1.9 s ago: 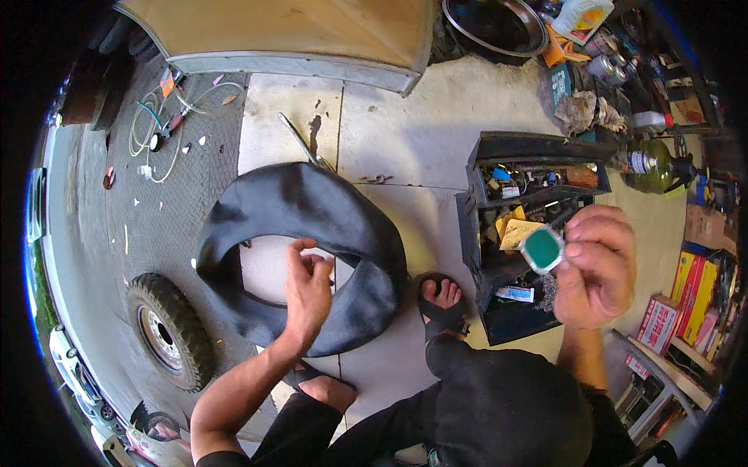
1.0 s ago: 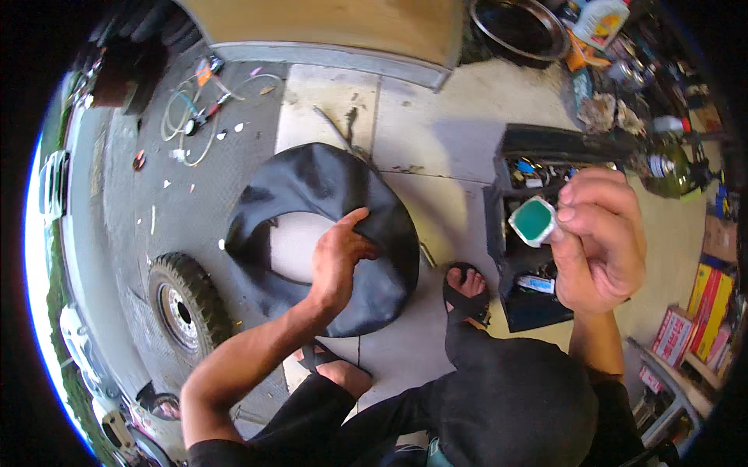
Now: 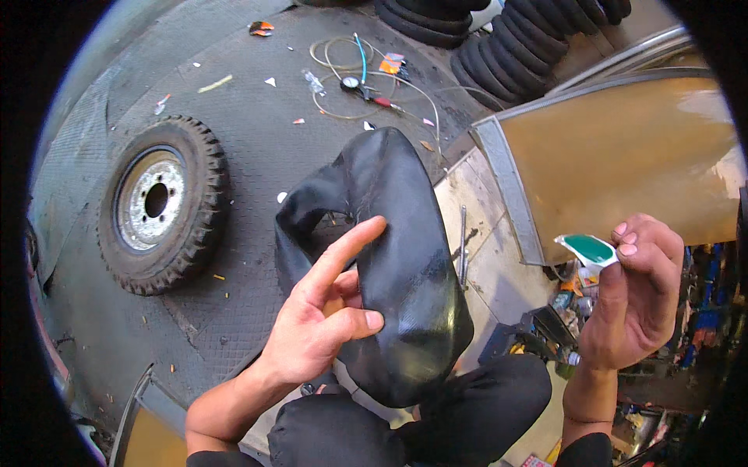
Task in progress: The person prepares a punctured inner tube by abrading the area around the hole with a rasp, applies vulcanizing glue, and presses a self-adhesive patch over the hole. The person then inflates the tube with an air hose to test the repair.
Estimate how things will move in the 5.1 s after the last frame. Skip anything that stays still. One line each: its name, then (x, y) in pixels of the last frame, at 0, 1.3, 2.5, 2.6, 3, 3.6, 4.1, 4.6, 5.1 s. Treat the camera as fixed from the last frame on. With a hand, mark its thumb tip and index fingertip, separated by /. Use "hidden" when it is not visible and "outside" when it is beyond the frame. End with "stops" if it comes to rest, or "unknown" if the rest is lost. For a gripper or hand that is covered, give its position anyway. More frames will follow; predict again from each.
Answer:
black rubber inner tube: (397, 257) (404, 218) (412, 253) (416, 254) (415, 254) stops
green tire patch with clear film: (588, 250) (566, 296) (487, 284) (470, 297) (506, 267) (505, 278) (469, 302) (440, 305) (437, 301)
left hand: (378, 321)/(377, 225) (405, 333)/(399, 232) (401, 328)/(399, 235) (400, 331)/(398, 235) (402, 332)/(399, 236) stops
right hand: (599, 259)/(621, 250) (579, 296)/(596, 284) (509, 277)/(510, 268) (499, 287)/(496, 281) (531, 280)/(532, 266) (531, 278)/(533, 261) (492, 287)/(486, 281) (460, 290)/(456, 291) (457, 287)/(454, 287)

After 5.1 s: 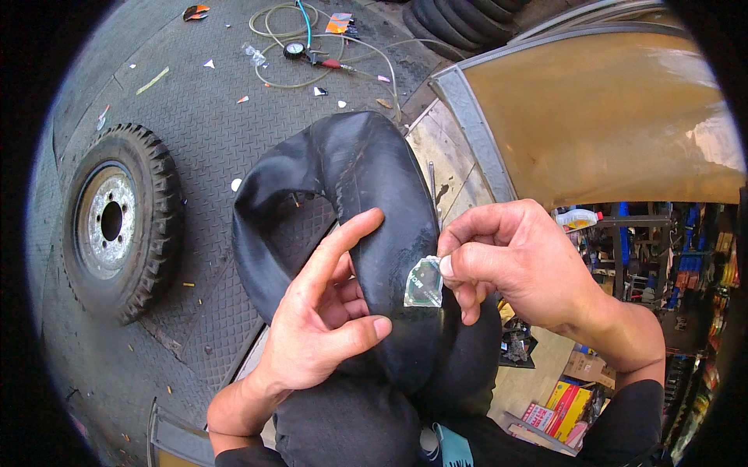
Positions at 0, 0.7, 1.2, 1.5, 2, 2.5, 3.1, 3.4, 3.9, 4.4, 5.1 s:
black rubber inner tube: (389, 239) (391, 231) (356, 236) (329, 237) (261, 260) (390, 276) (306, 278) (297, 274) (374, 257) (363, 309) (357, 214)
green tire patch with clear film: (424, 283) (417, 278) (365, 284) (290, 271) (204, 323) (396, 348) (381, 335) (385, 323) (383, 329) (351, 307) (369, 259)
rebar tire lever with bearing: (434, 196) (434, 196) (434, 196) (434, 196) (434, 196) (547, 181) (370, 197) (325, 202) (320, 223) (281, 230) (222, 304)
left hand: (388, 326)/(369, 214) (383, 329)/(362, 211) (354, 330)/(279, 206) (325, 332)/(207, 203) (265, 365)/(135, 247) (368, 369)/(378, 338) (360, 357)/(340, 316) (365, 338)/(365, 305) (366, 342)/(366, 322) (365, 331)/(356, 273) (354, 277)/(339, 241)
right hand: (447, 264)/(442, 264) (412, 286)/(461, 222) (435, 208)/(418, 191) (334, 195)/(302, 193) (417, 238)/(435, 231) (493, 177)/(481, 174) (367, 238)/(366, 258) (347, 245)/(359, 251) (385, 300)/(378, 286) (345, 286)/(331, 289) (392, 279)/(384, 219)

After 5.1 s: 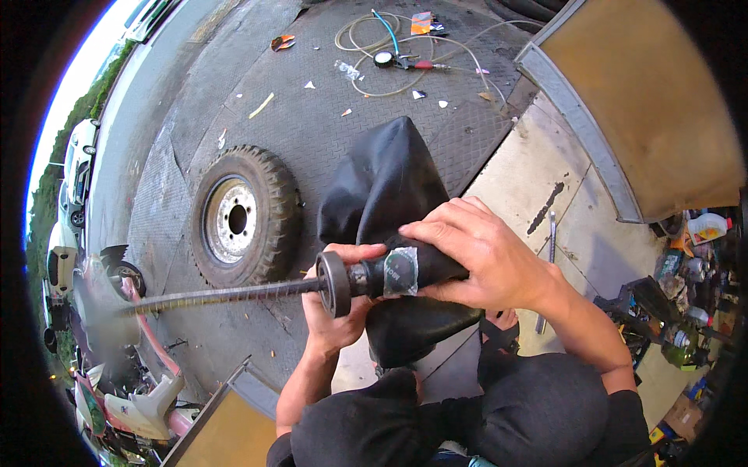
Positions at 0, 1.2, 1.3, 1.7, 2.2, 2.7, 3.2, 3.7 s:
black rubber inner tube: (392, 228) (404, 248) (397, 248) (395, 240) (400, 254) (393, 242) (389, 229) (373, 234)
green tire patch with clear film: (401, 271) (377, 290) (380, 285) (389, 267) (350, 254) (368, 239) (400, 252) (384, 263)
rebar tire lever with bearing: (275, 291) (300, 350) (301, 350) (301, 333) (272, 305) (281, 289) (312, 311) (302, 328)
metal rod with socket end: (552, 257) (552, 257) (552, 257) (552, 257) (552, 257) (553, 263) (330, 273) (379, 311)
left hand: (392, 285)/(375, 252) (368, 292)/(371, 276) (373, 290)/(366, 279) (398, 289)/(373, 282) (366, 279)/(349, 256) (383, 267)/(374, 246) (407, 273)/(385, 269) (393, 284)/(375, 276)
right hand: (425, 292)/(410, 233) (630, 278)/(633, 205) (689, 278)/(695, 225) (690, 265)/(687, 232) (597, 247)/(606, 249) (557, 273)/(556, 267) (476, 327)/(485, 284) (437, 350)/(438, 324)

